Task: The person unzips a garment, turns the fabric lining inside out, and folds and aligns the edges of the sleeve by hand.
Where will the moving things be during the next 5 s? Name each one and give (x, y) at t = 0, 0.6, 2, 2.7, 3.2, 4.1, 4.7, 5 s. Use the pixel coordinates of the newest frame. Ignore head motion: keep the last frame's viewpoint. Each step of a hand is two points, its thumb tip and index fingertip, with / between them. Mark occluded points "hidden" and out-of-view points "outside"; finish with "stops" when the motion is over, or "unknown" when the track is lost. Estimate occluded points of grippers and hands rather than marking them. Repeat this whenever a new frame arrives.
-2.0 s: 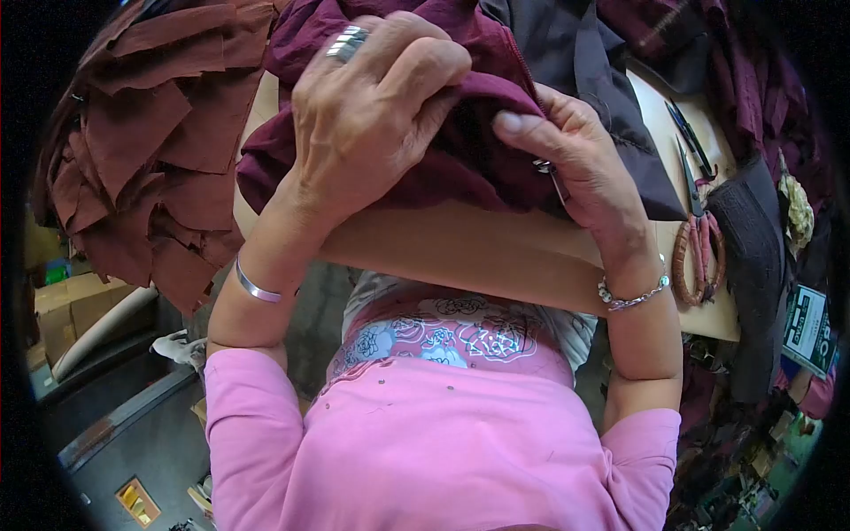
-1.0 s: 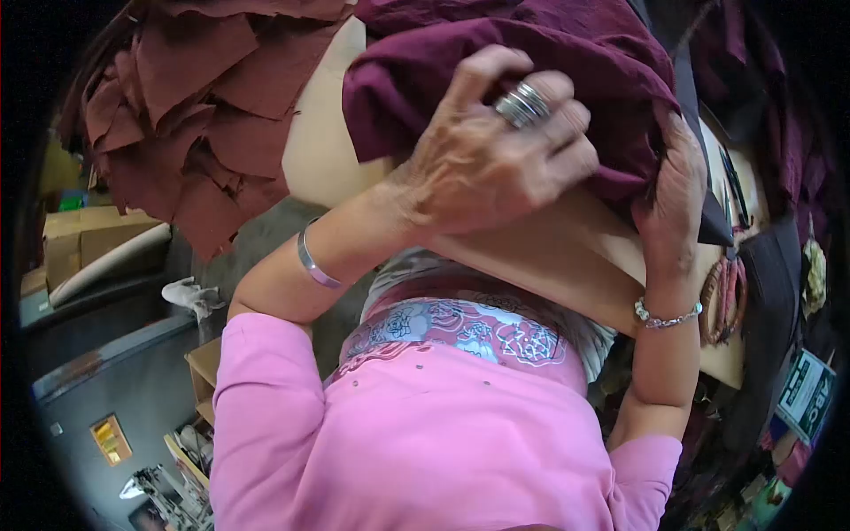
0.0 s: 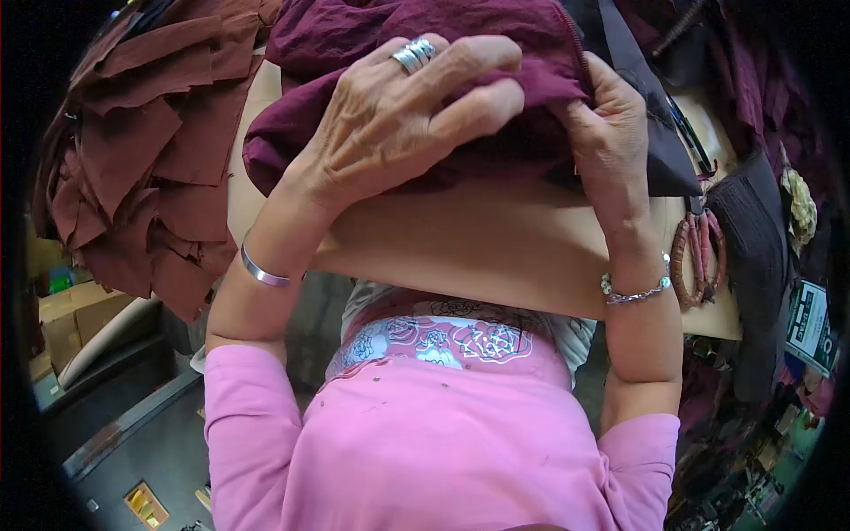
maroon zippered jacket with dark gray lining: (491, 86) (473, 83) (483, 109) (466, 108) (523, 66) (492, 61) (479, 67) (489, 59)
left hand: (464, 103)/(503, 92) (461, 90)/(450, 86) (526, 2)/outside (457, 74)/(452, 55) (465, 78)/(488, 64) (456, 82)/(455, 64) (436, 95)/(449, 62) (488, 150)/(484, 105)
right hand: (537, 83)/(529, 52) (518, 81)/(512, 58) (551, 105)/(497, 92) (480, 190)/(441, 142) (521, 79)/(493, 63) (482, 117)/(470, 65) (478, 109)/(466, 97) (510, 95)/(493, 72)

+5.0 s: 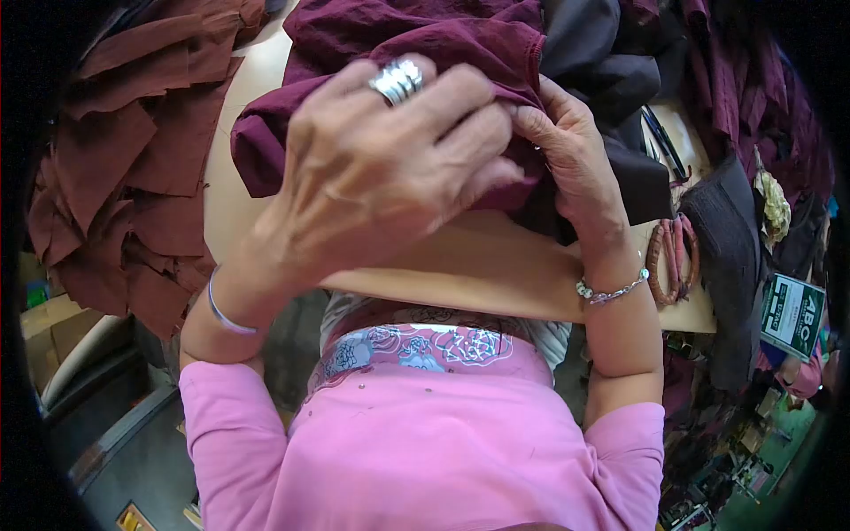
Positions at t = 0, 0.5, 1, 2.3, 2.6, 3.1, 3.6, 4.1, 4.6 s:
maroon zippered jacket with dark gray lining: (485, 73) (463, 101) (465, 92) (486, 36) outside outside (492, 1) (483, 3) outside
left hand: (481, 165)/(481, 121) (435, 192)/(436, 185) (434, 215)/(434, 197) (476, 79)/(465, 60) (478, 63)/(457, 39) (476, 113)/(443, 93) (445, 11)/outside (447, 1)/(422, 24) outside
right hand: (502, 110)/(485, 85) (542, 75)/(559, 68) (580, 67)/(556, 53) (488, 35)/(469, 51) (479, 7)/(461, 11) (526, 12)/(505, 11) (474, 14)/(468, 2) (495, 8)/outside (455, 21)/(413, 30)

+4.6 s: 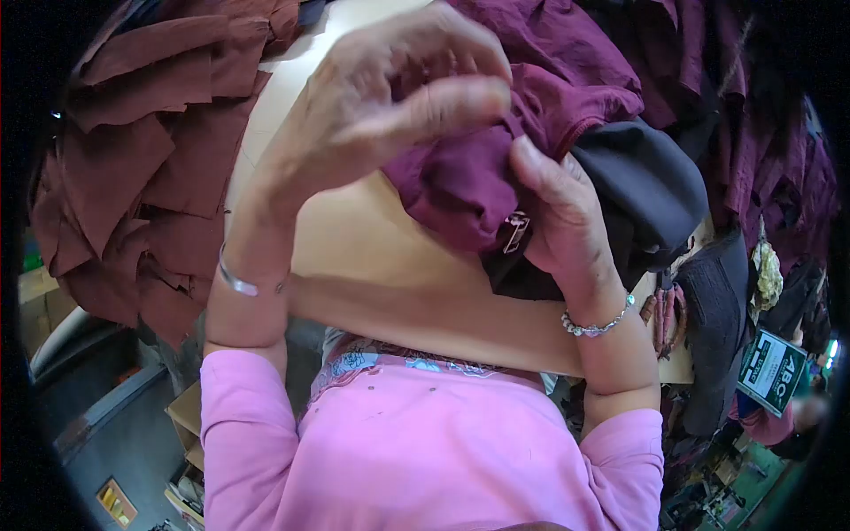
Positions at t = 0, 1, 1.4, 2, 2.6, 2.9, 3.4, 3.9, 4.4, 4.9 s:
maroon zippered jacket with dark gray lining: (551, 113) (539, 107) (530, 101) (514, 91) (512, 101) (514, 102) (492, 92) (495, 95) (499, 94) (503, 95)
left hand: (504, 105)/(492, 87) (417, 148)/(446, 119) (426, 106)/(422, 100) (434, 147)/(446, 123) (440, 133)/(411, 134) (437, 137)/(418, 127) (396, 106)/(386, 109) (422, 124)/(400, 114) (426, 128)/(411, 108) (433, 104)/(431, 88)
right hand: (521, 133)/(474, 125) (489, 129)/(470, 107) (495, 124)/(468, 108) (507, 100)/(490, 124) (461, 189)/(439, 156) (458, 201)/(443, 171) (447, 190)/(419, 155) (445, 179)/(445, 162) (452, 177)/(450, 159) (463, 174)/(448, 144)

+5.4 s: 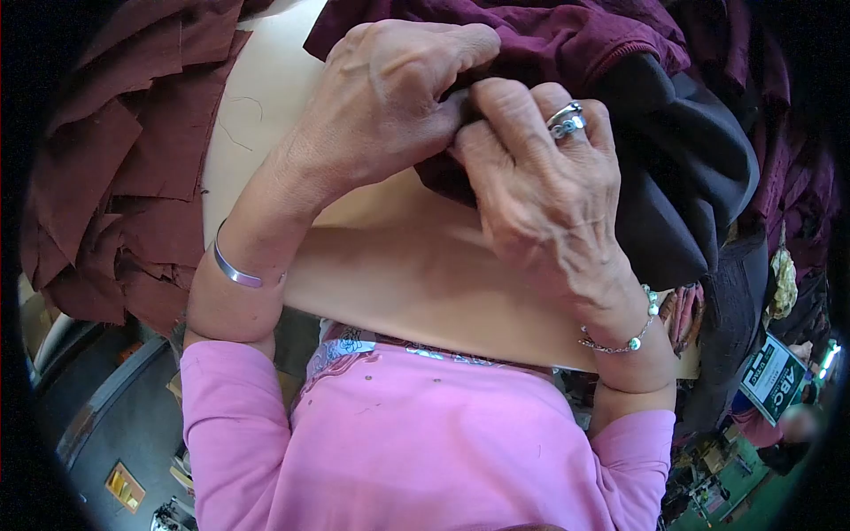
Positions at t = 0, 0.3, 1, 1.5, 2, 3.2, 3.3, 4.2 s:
left hand: (474, 84)/(471, 66) (429, 54)/(428, 33) (432, 52)/(436, 32) (460, 67)/(475, 41) (469, 74)/(491, 50) (511, 118)/(518, 93) (510, 119)/(515, 92) (504, 113)/(509, 104)
right hand: (473, 152)/(476, 137) (475, 145)/(482, 125) (499, 122)/(511, 116) (487, 101)/(513, 79) (493, 102)/(521, 90) (527, 95)/(528, 74) (525, 94)/(528, 73) (536, 72)/(540, 58)

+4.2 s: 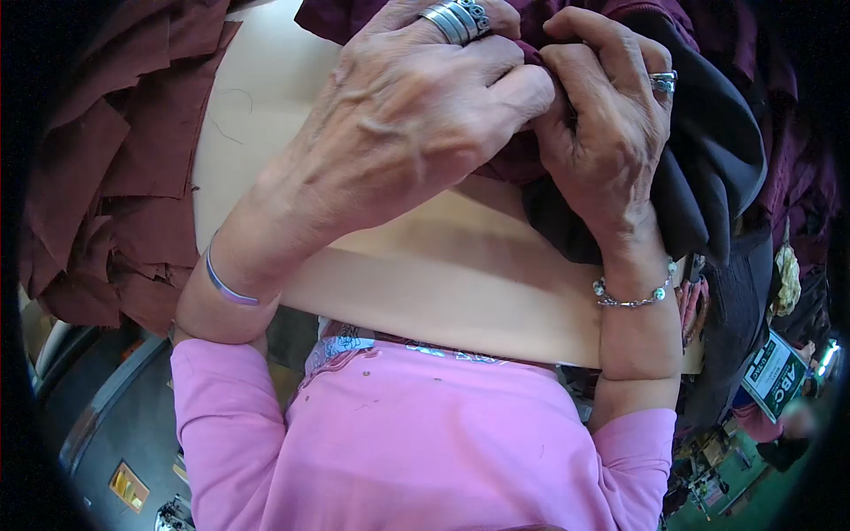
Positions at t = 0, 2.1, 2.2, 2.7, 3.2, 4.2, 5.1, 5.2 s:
maroon zippered jacket with dark gray lining: (551, 46) (542, 70) (542, 69) (549, 64) (569, 55) (552, 54) (557, 31) (548, 34)
left hand: (508, 99)/(514, 89) (507, 117)/(518, 89) (511, 117)/(520, 90) (511, 106)/(519, 88) (531, 142)/(544, 131) (473, 49)/(468, 34) outside outside
right hand: (542, 55)/(547, 41) (529, 65)/(534, 61) (528, 66)/(535, 61) (555, 61)/(548, 58) (589, 60)/(582, 44) (556, 62)/(555, 37) (473, 146)/(491, 112) (486, 136)/(482, 124)

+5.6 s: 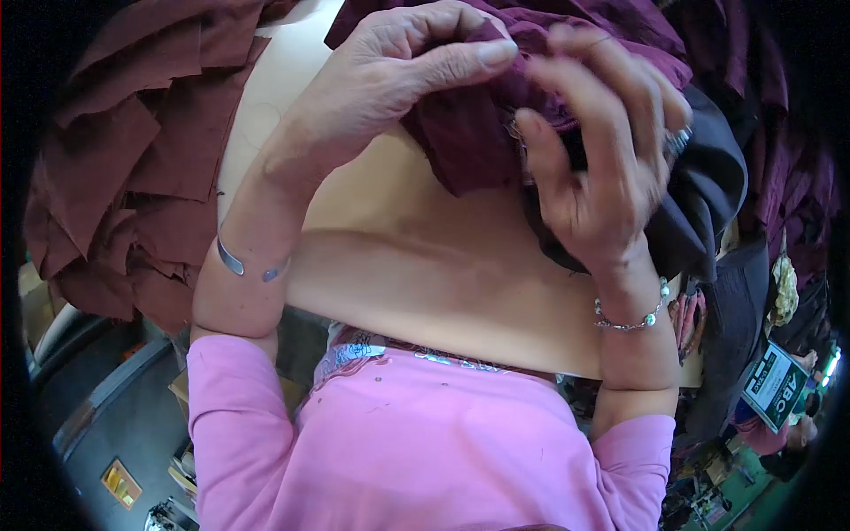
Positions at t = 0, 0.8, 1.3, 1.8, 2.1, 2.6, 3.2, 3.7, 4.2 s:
maroon zippered jacket with dark gray lining: (545, 73) (555, 70) (556, 71) (558, 81) (563, 84) (565, 83) (565, 88) (560, 84) (561, 82)
left hand: (487, 44)/(497, 51) (528, 129)/(503, 76) (514, 135)/(498, 87) (514, 132)/(505, 82) (512, 130)/(492, 99) (504, 179)/(520, 148) (518, 85)/(511, 107) (510, 32)/(492, 54) (540, 47)/(484, 69)
right hand: (519, 116)/(541, 79) (537, 80)/(545, 83) (529, 100)/(527, 72) (555, 99)/(551, 85) (611, 73)/(586, 89) (494, 146)/(525, 130) (499, 167)/(537, 124) (527, 211)/(580, 169) (570, 136)/(557, 110)

